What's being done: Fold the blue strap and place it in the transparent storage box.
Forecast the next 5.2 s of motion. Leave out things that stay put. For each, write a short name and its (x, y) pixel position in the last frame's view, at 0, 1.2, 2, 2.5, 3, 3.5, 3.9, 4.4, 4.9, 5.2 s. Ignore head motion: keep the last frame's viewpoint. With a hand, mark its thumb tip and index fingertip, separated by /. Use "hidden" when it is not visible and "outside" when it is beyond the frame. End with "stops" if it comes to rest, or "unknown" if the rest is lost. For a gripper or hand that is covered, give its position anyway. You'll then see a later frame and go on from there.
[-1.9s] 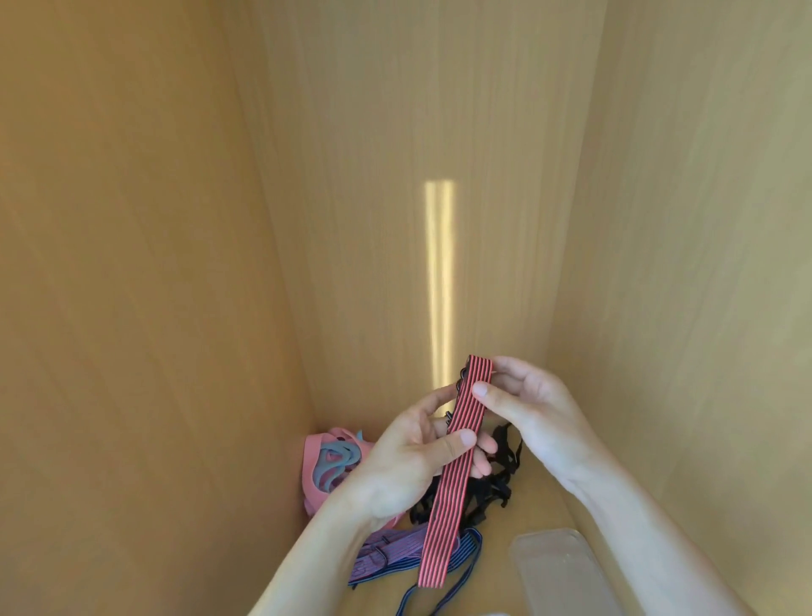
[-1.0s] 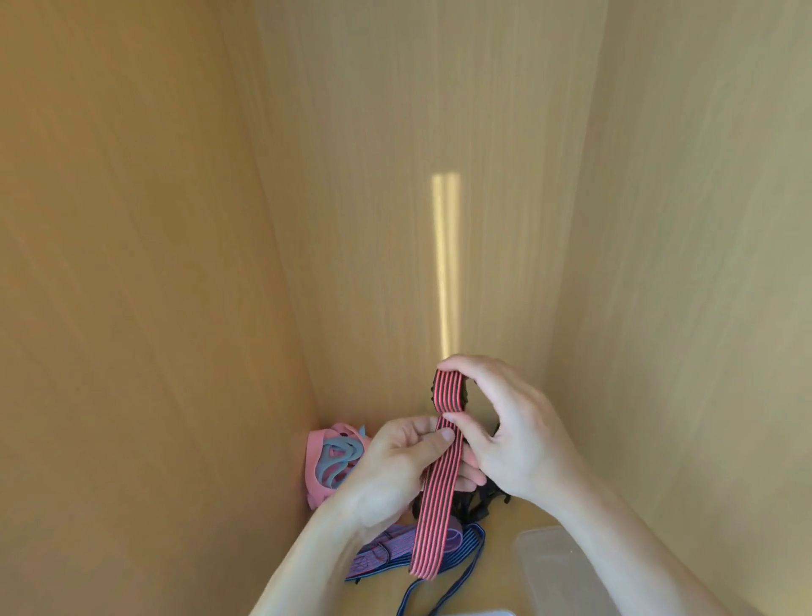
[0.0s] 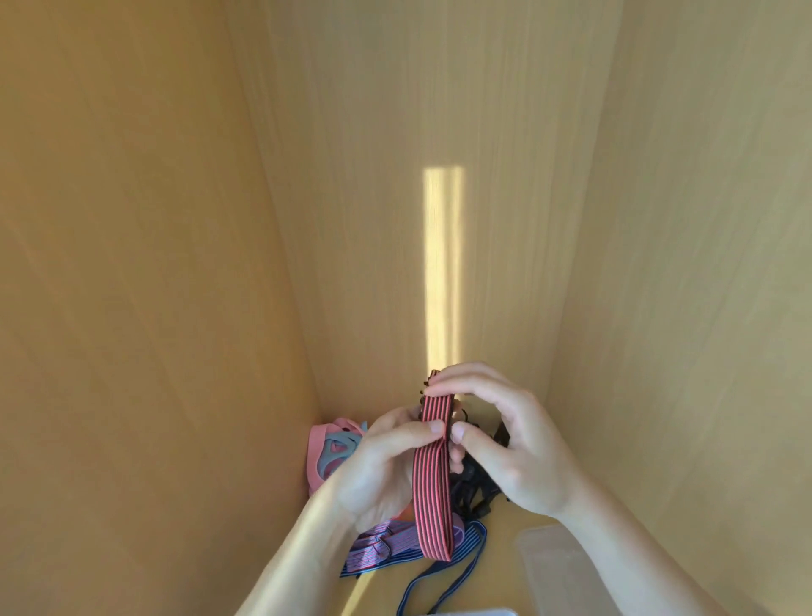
red striped strap: (434, 464) (456, 441) (450, 449) (444, 468) (461, 491) (438, 594) outside outside outside outside
left hand: (458, 428)/(461, 420) (474, 450)/(477, 452) (459, 456)/(477, 456) (441, 447)/(459, 446) (430, 489)/(448, 517) outside/(431, 573) outside outside outside outside
right hand: (458, 421)/(430, 400) (458, 396)/(462, 359) (454, 424)/(447, 401) unknown

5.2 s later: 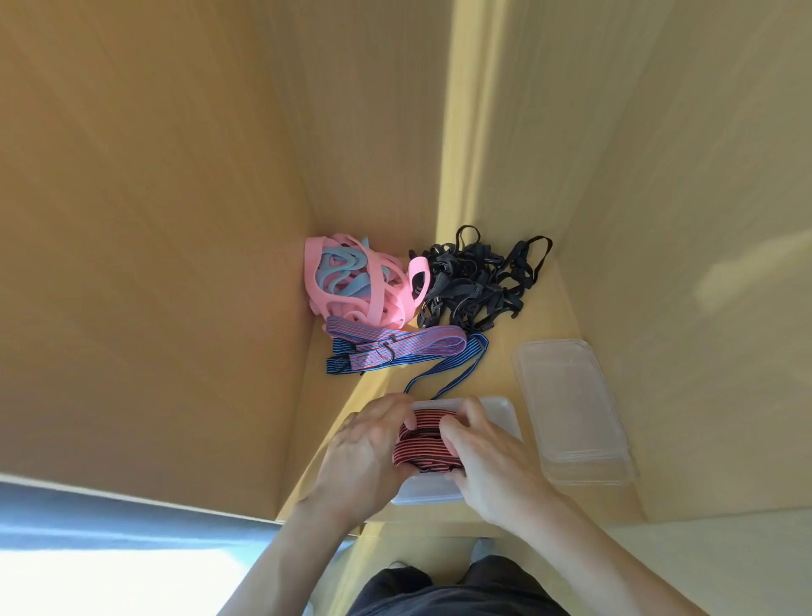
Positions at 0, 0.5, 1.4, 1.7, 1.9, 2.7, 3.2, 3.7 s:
purple striped strap: (397, 344) (397, 344) (397, 344) (397, 344) (408, 336) (440, 264) (493, 103) (554, 108)
transparent storage box: (454, 451) (459, 448) (459, 429) (459, 429) (459, 429) (459, 429) (459, 429) hidden
left hand: (416, 470)/(412, 429) (423, 463)/(419, 432) (408, 433)/(395, 403) (370, 365)/(375, 339) (372, 354)/(378, 333) (420, 260)/(398, 232) (456, 55)/(448, 87) (493, 105)/(487, 88)
right hand: (445, 469)/(453, 447) (461, 464)/(467, 441) (465, 431)/(466, 419) (458, 400)/(460, 402) (467, 395)/(466, 400) (408, 268)/(398, 255) (446, 104)/(449, 90) (489, 45)/outside

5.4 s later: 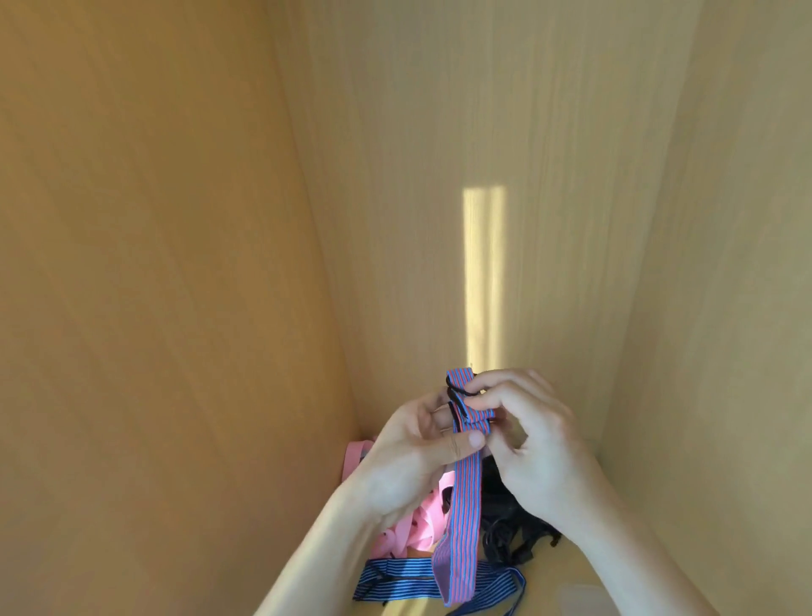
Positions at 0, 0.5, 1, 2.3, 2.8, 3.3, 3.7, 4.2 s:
purple striped strap: (466, 476) (461, 471) (452, 474) (460, 508) (448, 515) (449, 500) (459, 488) (449, 523)
left hand: (482, 433)/(481, 398) (477, 422)/(477, 394) (469, 414)/(478, 395) (483, 438)/(492, 442) (459, 488)/(468, 428) (465, 470)/(480, 466) (466, 471)/(480, 482) (477, 456)/(489, 464)

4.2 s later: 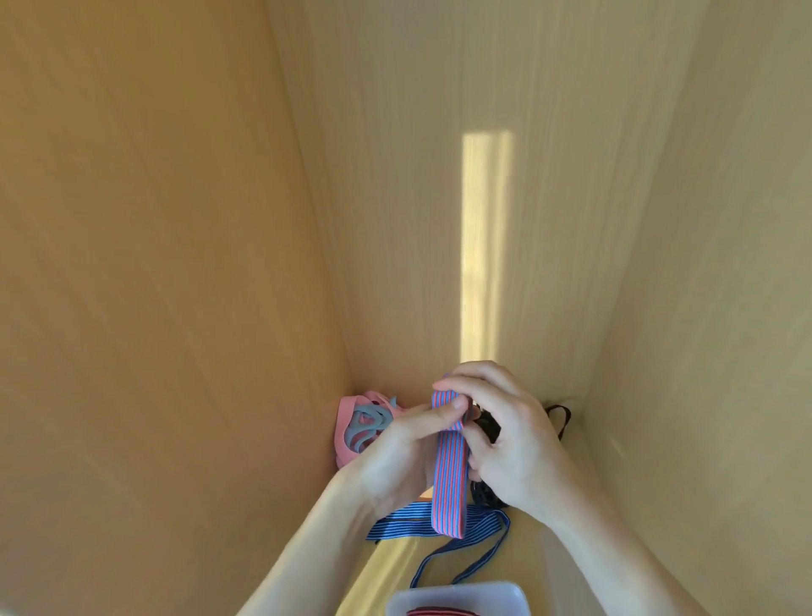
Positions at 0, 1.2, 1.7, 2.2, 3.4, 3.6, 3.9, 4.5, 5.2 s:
purple striped strap: (449, 460) (479, 450) (455, 460) (480, 482) outside outside outside outside outside
transparent storage box: (458, 602) (458, 602) (458, 602) (458, 602) (458, 602) (458, 602) (458, 602) outside outside
left hand: (476, 402)/(487, 411) (491, 472)/(487, 448) (437, 511)/(470, 435) (476, 518)/(479, 488) outside outside outside outside outside
right hand: (471, 418)/(434, 386) (474, 420)/(475, 388) (456, 461)/(441, 425) (464, 516)/(475, 453) outside outside outside outside outside

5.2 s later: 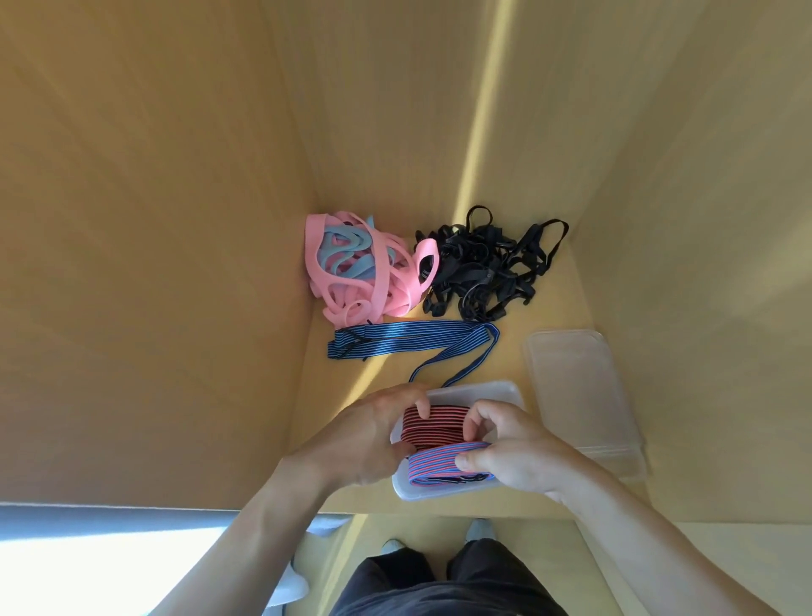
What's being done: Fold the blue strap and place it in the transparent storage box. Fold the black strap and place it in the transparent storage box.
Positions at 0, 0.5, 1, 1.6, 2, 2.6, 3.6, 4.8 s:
blue striped strap: (416, 338) (416, 338) (416, 338) (416, 338) (414, 335) (442, 281) (553, 135) (537, 74)
left hand: (416, 444)/(424, 418) (414, 441)/(428, 416) (444, 450)/(435, 417) (338, 372)/(343, 360) (348, 340)/(346, 336) (369, 248)/(359, 241) outside (530, 95)/(544, 80)
right hand: (457, 460)/(467, 440) (453, 466)/(477, 440) (455, 466)/(482, 454) (465, 361)/(475, 371) (470, 344)/(472, 353) (499, 266)/(492, 270) outside outside

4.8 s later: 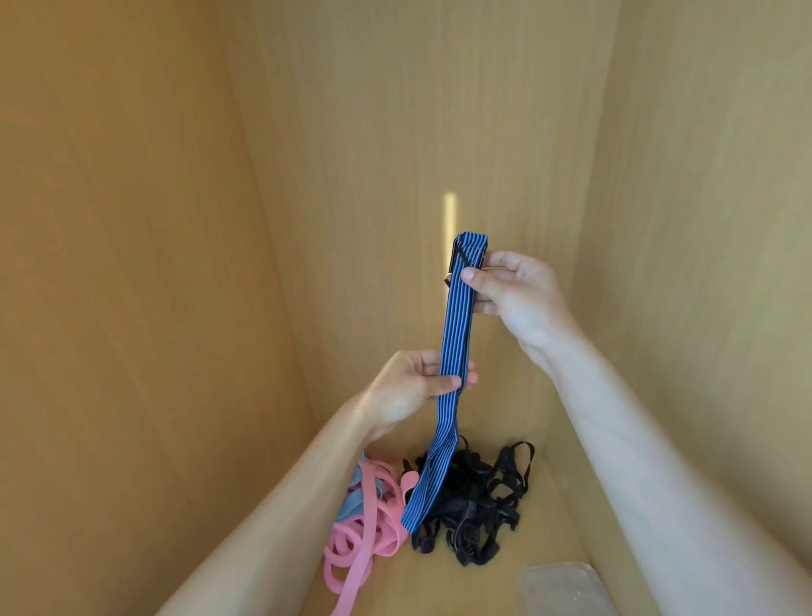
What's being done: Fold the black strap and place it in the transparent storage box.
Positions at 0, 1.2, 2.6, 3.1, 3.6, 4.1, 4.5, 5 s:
blue striped strap: (452, 375) (466, 349) (454, 341) (449, 366) (456, 351) (434, 402) (440, 413) (444, 408)
left hand: (453, 382)/(463, 369) (464, 242)/(445, 238) (421, 237)/(447, 230) (441, 235)/(457, 230) (443, 262)/(462, 242) (442, 294)/(461, 287) (445, 331)/(465, 327) (441, 316)/(464, 326)
right hand: (462, 274)/(463, 269) (456, 248)/(477, 242) (465, 232)/(448, 231) (460, 234)/(461, 231) (449, 252)/(456, 228) (448, 271)/(441, 262) (453, 278)/(439, 266) (464, 326)/(445, 303)

